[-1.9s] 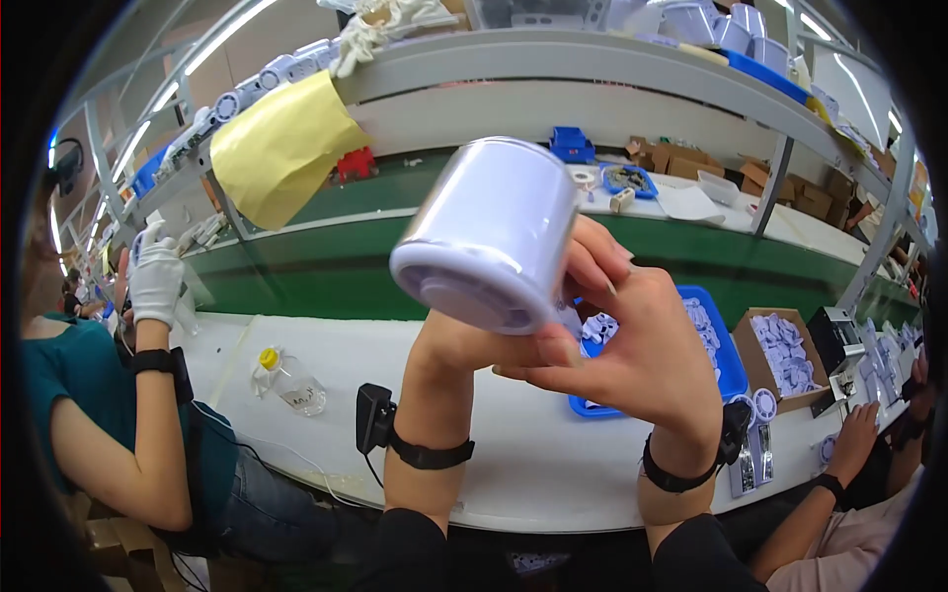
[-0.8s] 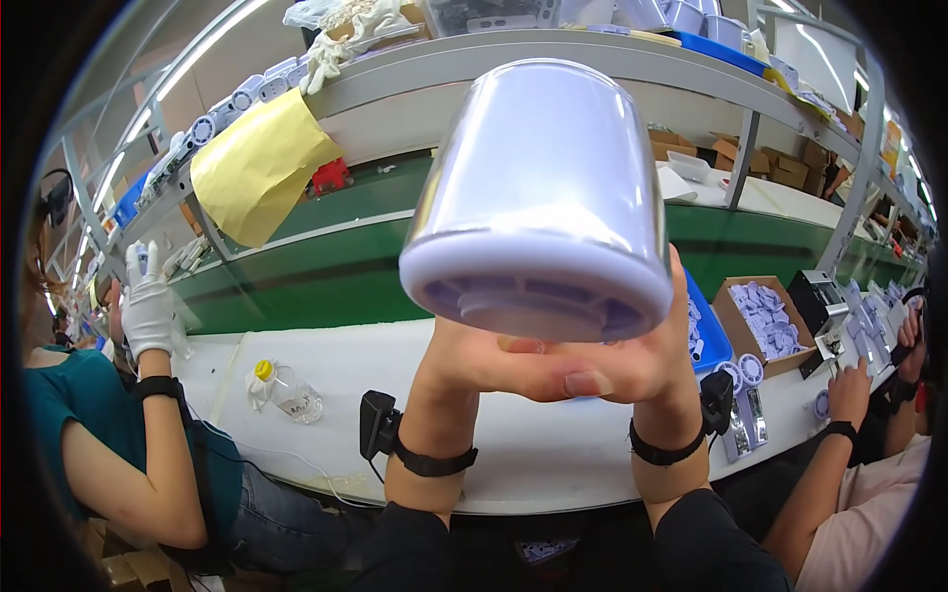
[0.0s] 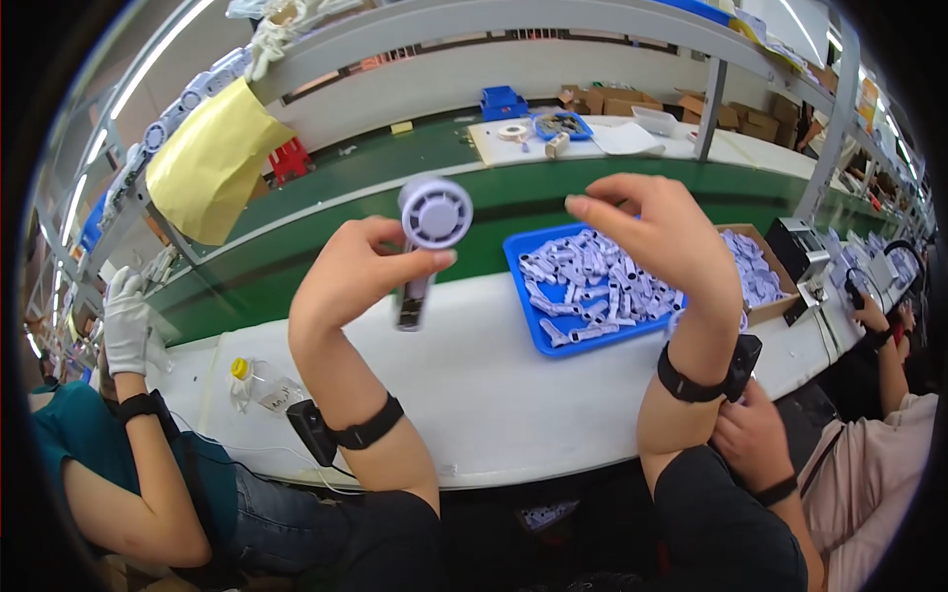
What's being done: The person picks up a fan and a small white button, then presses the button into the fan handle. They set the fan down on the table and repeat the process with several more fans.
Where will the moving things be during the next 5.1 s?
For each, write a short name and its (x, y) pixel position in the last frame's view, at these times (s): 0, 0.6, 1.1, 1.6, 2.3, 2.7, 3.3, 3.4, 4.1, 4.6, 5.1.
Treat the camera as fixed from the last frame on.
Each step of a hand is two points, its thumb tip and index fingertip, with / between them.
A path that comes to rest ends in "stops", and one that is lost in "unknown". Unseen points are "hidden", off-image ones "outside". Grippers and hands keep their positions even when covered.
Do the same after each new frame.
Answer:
lavender handheld fan: (427, 244) (407, 309) (414, 313) stops
lavender handheld fan: (720, 361) (720, 361) (720, 361) (676, 375) (618, 411) (645, 408) (616, 391) (614, 388) (617, 391) (609, 384) (611, 380)
small white button piece with black end: hidden hidden (870, 292) (696, 400) (619, 390) (614, 404) stops
left hand: (444, 256)/(426, 250) (411, 298)/(384, 275) (646, 326)/(659, 284) (664, 370)/(685, 325) (601, 393)/(610, 373) (592, 405)/(607, 393) (593, 414)/(615, 396) (595, 410)/(614, 394) (593, 414)/(610, 401) (602, 413)/(615, 397) (607, 396)/(605, 393)
right hand: (567, 217)/(588, 210) (571, 282)/(572, 273) (859, 298)/(879, 211) (692, 419)/(708, 403) (626, 407)/(627, 393) (622, 416)/(621, 404) (624, 419)/(623, 406) (623, 418)/(623, 405) (621, 426)/(624, 405) (618, 428)/(624, 403) (611, 425)/(623, 400)

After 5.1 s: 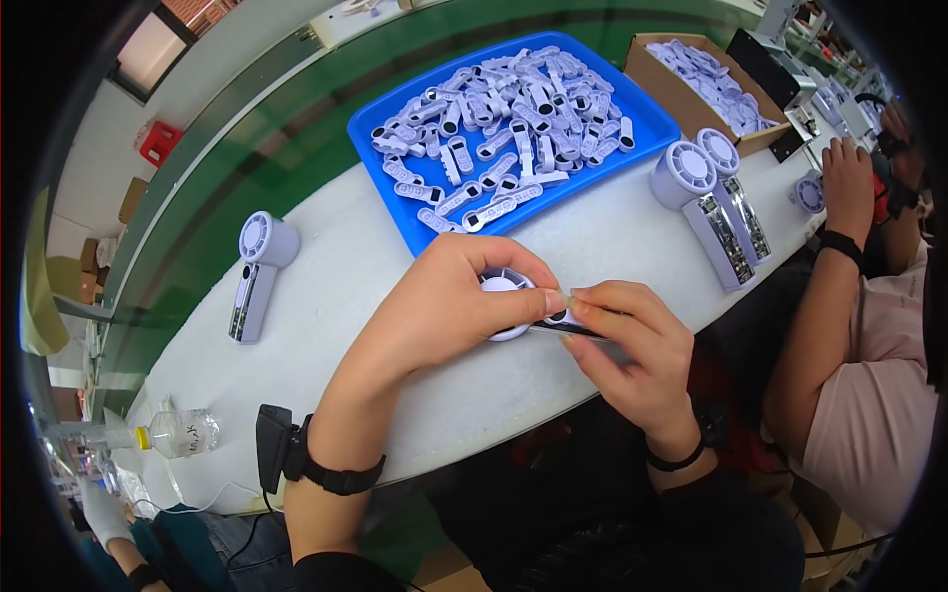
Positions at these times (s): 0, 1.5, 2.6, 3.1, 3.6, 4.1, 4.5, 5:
lavender handheld fan: (536, 314) (539, 315) (545, 329) (545, 315) (555, 320) (523, 314) (535, 302) (541, 324)
small white button piece with black end: (564, 315) (569, 304) (572, 323) (566, 298) (572, 304) (571, 297) stops
left hand: (548, 303)/(545, 296) (550, 298)/(559, 279) (530, 334)/(553, 314) (539, 329)/(551, 297) (537, 334)/(548, 297) (553, 346)/(556, 301) (540, 326)/(548, 279) (528, 311)/(479, 235)
right hand: (566, 344)/(574, 307) (583, 324)/(579, 304) (586, 336)/(585, 316) (593, 314)/(591, 298) (592, 318)/(593, 299) (595, 346)/(592, 307) (590, 330)/(587, 294) (614, 255)/(660, 277)

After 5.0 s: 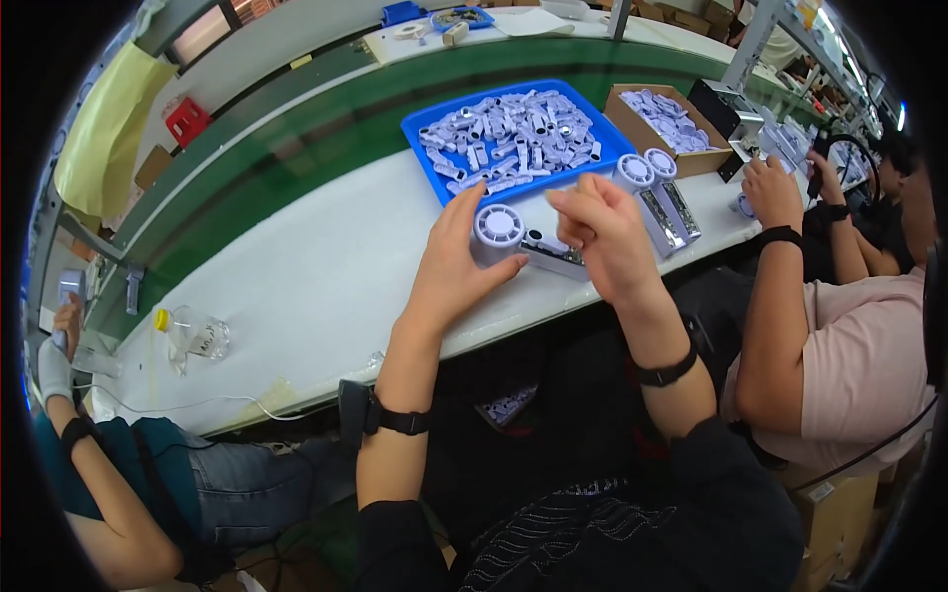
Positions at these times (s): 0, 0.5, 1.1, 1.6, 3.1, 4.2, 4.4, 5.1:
lavender handheld fan: (526, 244) (507, 231) (490, 264) (472, 278) (479, 277) (513, 277) (517, 275) (502, 287)
small white button piece with black end: (545, 241) (529, 248) (510, 256) hidden (499, 273) (521, 269) (519, 269) (507, 279)
left hand: (517, 250)/(491, 195) (520, 258)/(496, 201) (492, 284)/(471, 236) (474, 300)/(450, 252) (481, 298)/(461, 256) (505, 283)/(497, 249) (509, 288)/(506, 262) (494, 284)/(492, 267)
right hand: (569, 194)/(598, 210) (508, 227)/(552, 227) (511, 269)/(510, 249) (494, 279)/(489, 258) (490, 289)/(482, 260) (514, 294)/(518, 257) (510, 296)/(513, 261) (510, 305)/(518, 273)

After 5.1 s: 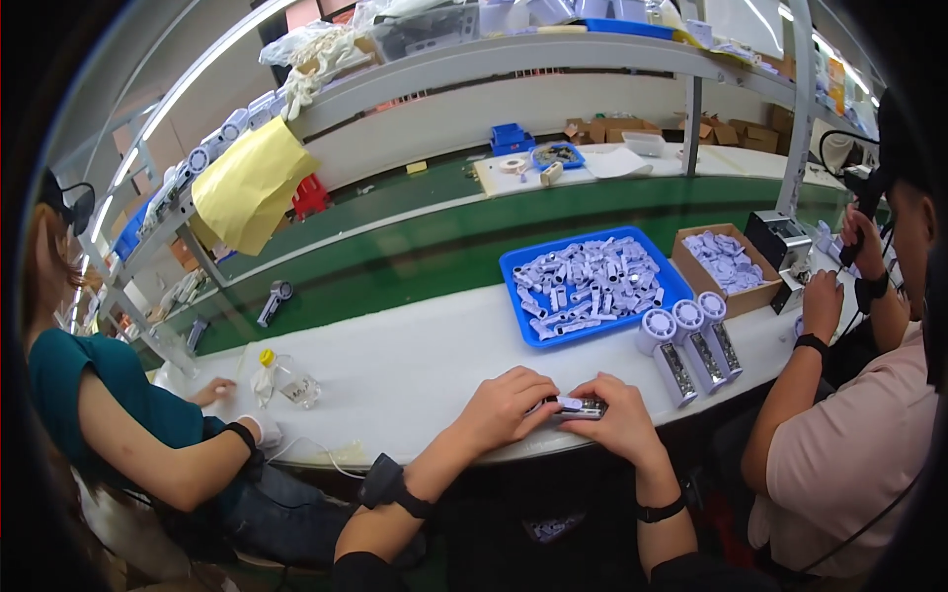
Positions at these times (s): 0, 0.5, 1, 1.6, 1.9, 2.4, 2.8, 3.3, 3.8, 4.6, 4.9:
lavender handheld fan: (560, 408) (548, 400) (554, 406) (552, 406) (551, 404) (558, 406) (557, 402) (557, 408) (556, 398) (556, 406) (523, 469)
small white button piece with black end: (566, 403) (560, 390) (560, 398) (559, 396) (555, 398) (558, 400) (556, 396) (571, 403) (573, 395) (573, 410) (552, 496)
left hand: (553, 405)/(554, 391) (548, 380)/(544, 373) (546, 404)/(551, 389) (549, 403)/(546, 390) (545, 404)/(543, 389) (549, 413)/(548, 395) (539, 403)/(543, 386) (550, 415)/(529, 358) (552, 420)/(540, 367) (555, 428)/(541, 370) (510, 466)/(490, 407)
right hand: (564, 425)/(576, 399) (562, 414)/(572, 383) (563, 423)/(572, 393) (562, 420)/(569, 390) (563, 422)/(568, 389) (568, 421)/(575, 384) (569, 419)/(577, 384) (577, 425)/(579, 391) (565, 408)/(560, 392) (608, 383)/(604, 369) (547, 498)/(536, 466)

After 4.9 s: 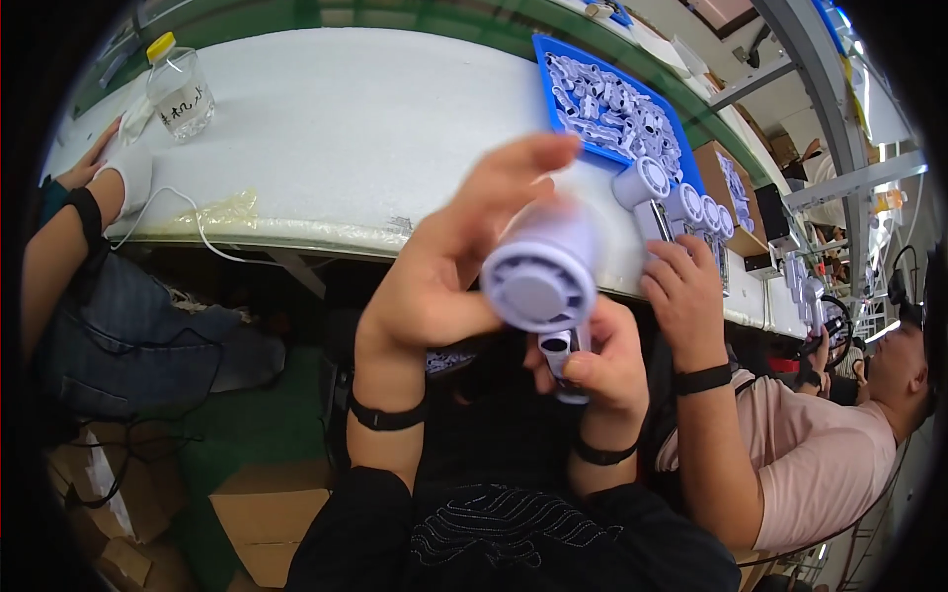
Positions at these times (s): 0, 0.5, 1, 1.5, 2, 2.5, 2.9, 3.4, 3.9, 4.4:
lavender handheld fan: (551, 303) (610, 253) (595, 244) (592, 237) (588, 256) (580, 270) (583, 258) (580, 263) (567, 276) (570, 281)
small white button piece with black end: (558, 354) (561, 265) (562, 260) (562, 255) (547, 277) (541, 303) hidden hidden hidden hidden
left hand: (553, 294)/(572, 187) (594, 266)/(603, 229) (546, 244)/(578, 231) (541, 223)/(571, 224) (597, 296)/(550, 267) (598, 317)/(557, 290) (591, 307)/(552, 270) (595, 305)/(575, 263) (585, 326)/(554, 275) (585, 329)/(548, 282)
right hand: (558, 356)/(535, 302) (580, 303)/(595, 242) (577, 302)/(616, 248) (588, 286)/(602, 238) (595, 312)/(608, 248) (578, 322)/(587, 252) (570, 312)/(598, 250) (562, 320)/(600, 256) (537, 338)/(574, 268) (539, 346)/(578, 278)

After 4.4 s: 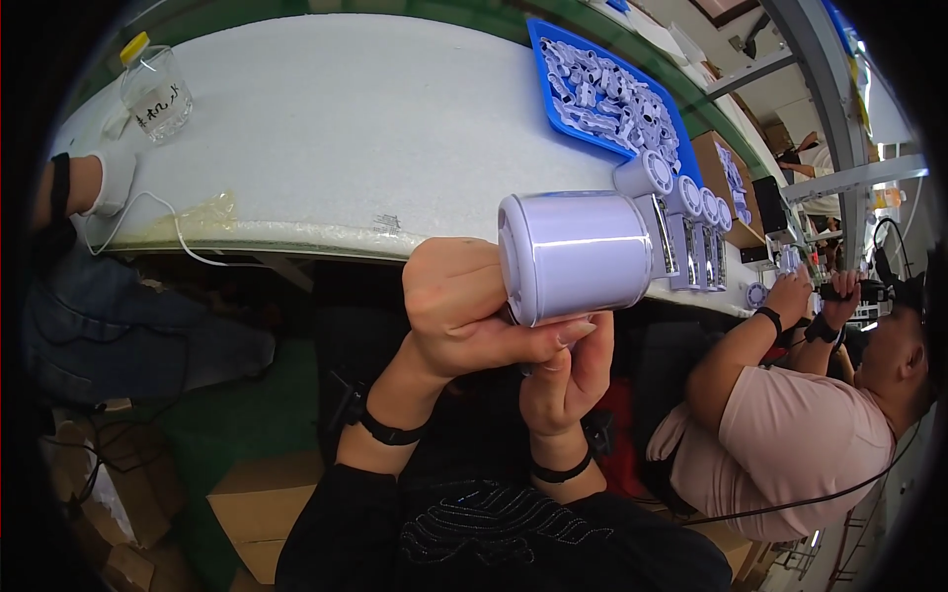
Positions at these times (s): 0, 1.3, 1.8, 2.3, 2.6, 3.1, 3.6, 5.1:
lavender handheld fan: (570, 281) (543, 241) (562, 239) (536, 195) (538, 183) (534, 188) (539, 202) (530, 208)
small white button piece with black end: hidden (530, 292) (543, 265) (541, 216) (556, 184) (583, 170) (555, 195) (541, 203)
left hand: (586, 336)/(546, 283) (557, 260)/(511, 289) (563, 242)/(535, 260) (512, 169)/(492, 122) (514, 211)/(529, 141) (511, 212)/(535, 146) (526, 205)/(550, 174) (513, 202)/(534, 185)
right hand: (537, 350)/(578, 276) (564, 284)/(534, 229) (587, 268)/(554, 226) (557, 220)/(540, 184) (562, 193)/(572, 152) (583, 188)/(591, 167) (566, 217)/(566, 190) (543, 221)/(560, 199)

